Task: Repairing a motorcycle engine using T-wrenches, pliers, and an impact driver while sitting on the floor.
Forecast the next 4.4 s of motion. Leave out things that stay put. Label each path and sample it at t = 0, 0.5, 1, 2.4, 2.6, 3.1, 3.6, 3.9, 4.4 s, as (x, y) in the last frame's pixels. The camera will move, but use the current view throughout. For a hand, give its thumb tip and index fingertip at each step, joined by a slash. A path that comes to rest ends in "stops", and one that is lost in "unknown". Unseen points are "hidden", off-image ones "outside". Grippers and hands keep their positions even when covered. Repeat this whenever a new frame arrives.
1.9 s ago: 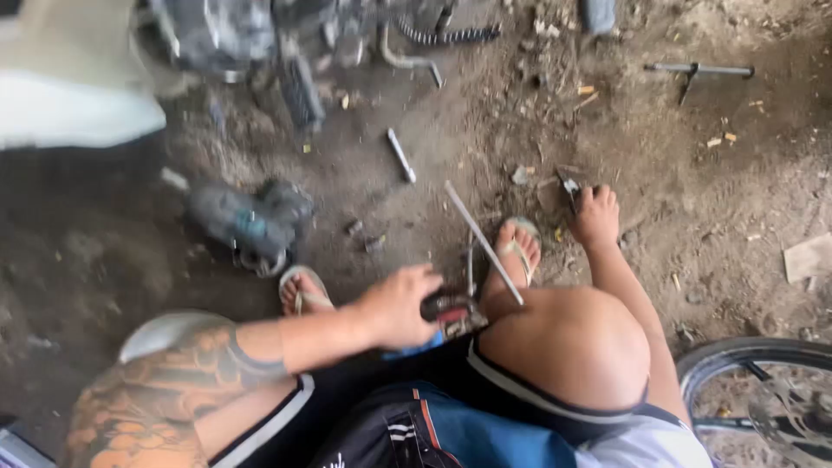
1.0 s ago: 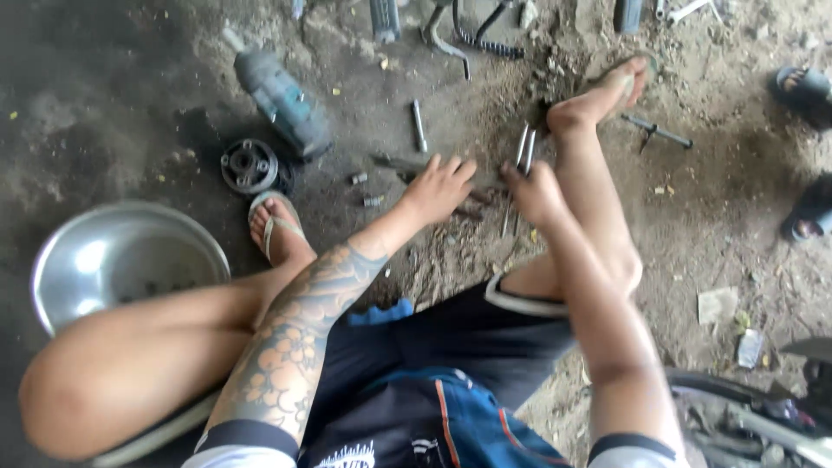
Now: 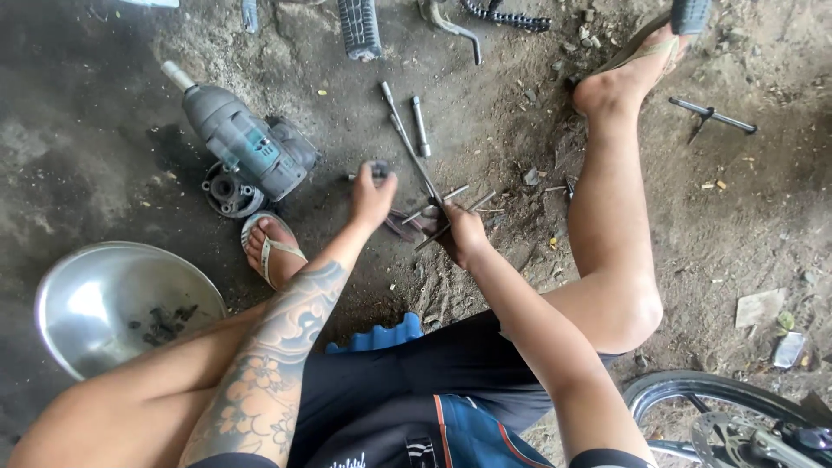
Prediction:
long steel T-wrench: (416, 156) (425, 150) (425, 89) (411, 78) (410, 105) (479, 91) (496, 117) stops
steel T-wrench with socket tip: (408, 143) (389, 185) (389, 185) (389, 185) (389, 185) (389, 185) (393, 46) (406, 31) outside
left hand: (402, 177)/(390, 167) (432, 94)/(441, 70) (435, 21)/outside outside (394, 24)/(403, 25) (420, 194)/(424, 191) (425, 170)/(421, 174) (428, 182)/(432, 186) outside
right hand: (445, 199)/(437, 203) (457, 240)/(439, 220) (450, 195)/(438, 182) (419, 166)/(417, 138) (422, 189)/(422, 162) (490, 154)/(494, 131) (461, 173)/(476, 174) (450, 156)/(432, 151) (423, 134)/(440, 81)

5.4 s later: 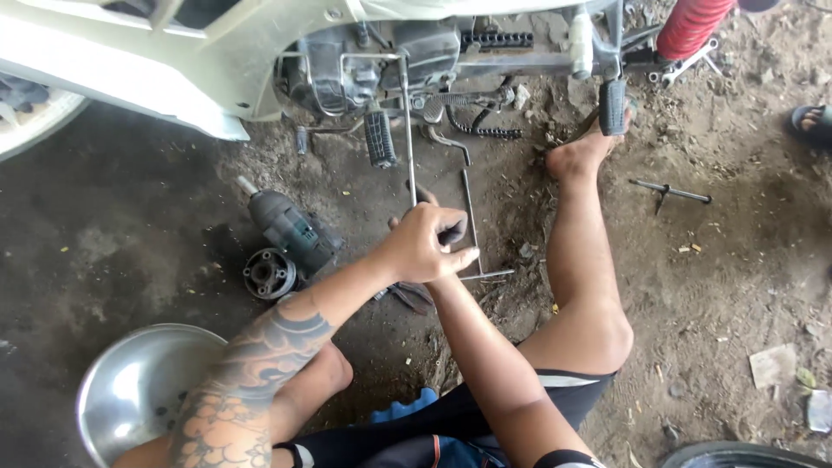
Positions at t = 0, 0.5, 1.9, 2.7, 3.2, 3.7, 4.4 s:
steel T-wrench with socket tip: (408, 143) (419, 151) (427, 206) (447, 172) (462, 169) (450, 200) (442, 209)
left hand: (471, 253)/(447, 245) (463, 285)/(434, 277) (419, 176)/(399, 147) (422, 166)/(406, 108) (427, 159)/(403, 115) (371, 231)/(379, 250) (397, 227)/(409, 239)
right hand: (648, 108)/(630, 103) (558, 152)/(563, 145) (426, 236)/(428, 224) (430, 235)/(423, 221) (435, 222)/(419, 224) (442, 240)/(440, 240) (413, 249)/(408, 237)

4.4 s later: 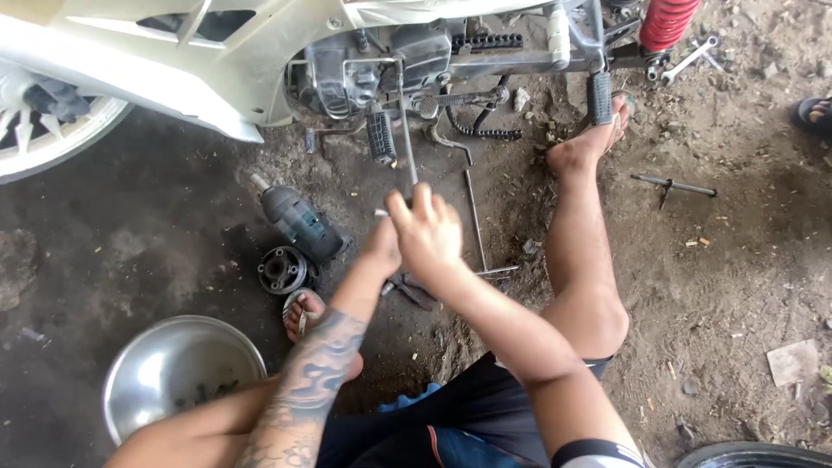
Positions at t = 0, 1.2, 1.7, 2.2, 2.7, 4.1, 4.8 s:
steel T-wrench with socket tip: (406, 134) (405, 139) (400, 142) (398, 146) (397, 142) (387, 157) (419, 160)
left hand: (393, 199)/(403, 210) (414, 170)/(418, 164) (409, 167)/(416, 155) (403, 175)/(405, 159) (403, 167)/(406, 144) (391, 156)/(397, 144) (411, 154)/(408, 152)
right hand: (402, 208)/(397, 196) (365, 284)/(373, 221) (386, 273)/(395, 238) (432, 255)/(435, 219) (385, 271)/(393, 229) (397, 260)/(423, 231) (428, 249)/(454, 211)

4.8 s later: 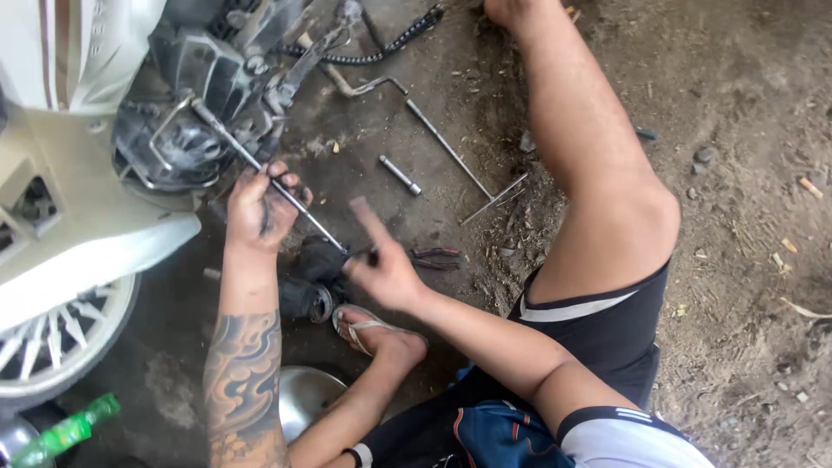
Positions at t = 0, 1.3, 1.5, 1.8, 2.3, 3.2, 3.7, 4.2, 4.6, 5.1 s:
steel T-wrench with socket tip: (270, 178) (341, 276) (340, 273) (346, 250) (249, 177) (234, 177) (239, 204) (217, 199) (252, 180) (232, 180)
left hand: (266, 168)/(260, 170) (159, 110)/(170, 113) (156, 118)/(177, 119) (166, 121)/(190, 123) (187, 144)/(183, 123) (184, 121)/(159, 102) (268, 216)/(265, 214) (262, 216)/(272, 207) (217, 139)/(189, 109) (260, 199)/(264, 179)
right hand: (348, 267)/(354, 199) (390, 296)/(393, 293) (394, 295)/(395, 299) (397, 285)/(392, 283) (324, 240)/(322, 251) (298, 257)/(290, 248) (317, 339)/(313, 332) (317, 254)/(286, 228) (314, 253)/(289, 229) (316, 246)/(300, 237)

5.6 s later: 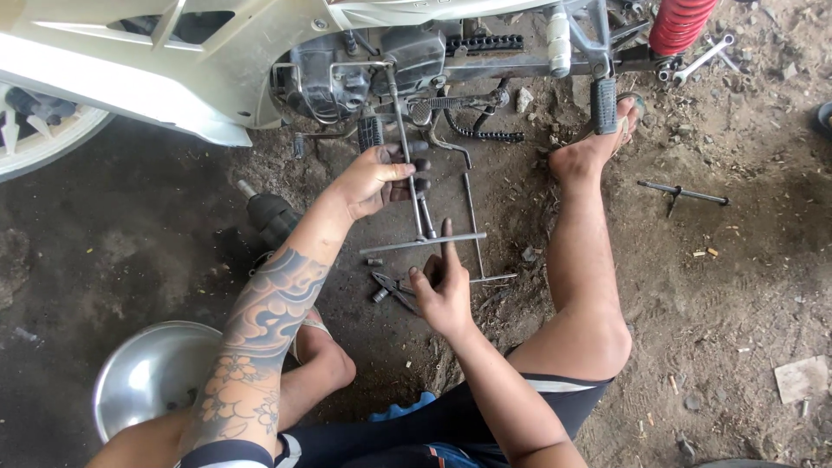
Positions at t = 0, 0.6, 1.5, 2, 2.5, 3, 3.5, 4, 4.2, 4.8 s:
steel T-wrench with socket tip: (404, 149) (393, 161) (386, 168) (387, 172) (401, 246) (414, 257) (415, 253) (416, 257) (416, 257) (414, 263)
left hand: (414, 168)/(419, 149) (402, 165)/(407, 148) (385, 138)/(387, 132) (380, 118)/(368, 121) (372, 86)/(363, 90) (356, 88)/(352, 91) (361, 83)/(375, 105) (362, 94)/(377, 112) (365, 103)/(378, 113) (365, 97)/(357, 83)
right hand: (413, 275)/(446, 222) (366, 294)/(380, 265) (404, 273)/(422, 227) (423, 237)/(410, 227) (433, 300)/(422, 291) (430, 295)/(419, 293) stops

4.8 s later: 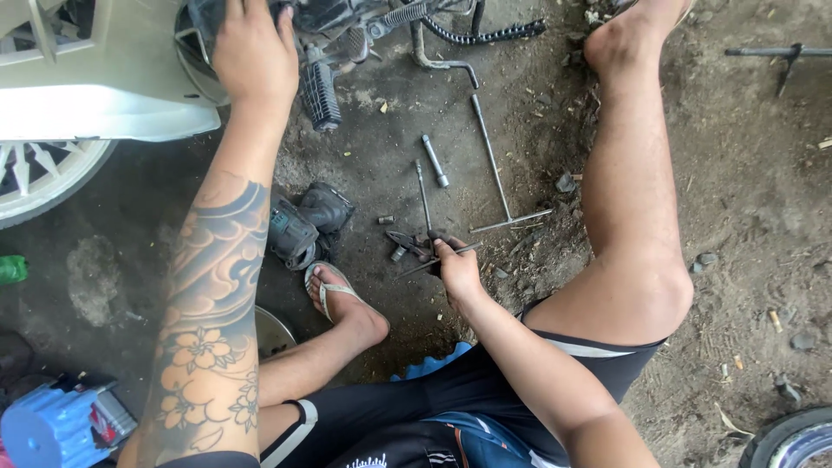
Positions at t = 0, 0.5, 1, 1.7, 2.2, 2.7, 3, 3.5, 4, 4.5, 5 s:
steel T-wrench with socket tip: (425, 202) (433, 195) (439, 198) (380, 208) (380, 208) (380, 208) (380, 208) (380, 208) (380, 208) (386, 198) (351, 134)
left hand: (283, 12)/outside (236, 16)/(228, 13) (239, 146)/(235, 143) (250, 164)/(251, 162) unknown
right hand: (438, 242)/(428, 233) (447, 239)/(443, 223) (463, 240)/(459, 223) outside outside (503, 271)/(493, 228) (519, 251)/(520, 244) (514, 263)/(514, 258) (506, 266)/(505, 257) (458, 245)/(466, 262) (439, 201)/(438, 222)

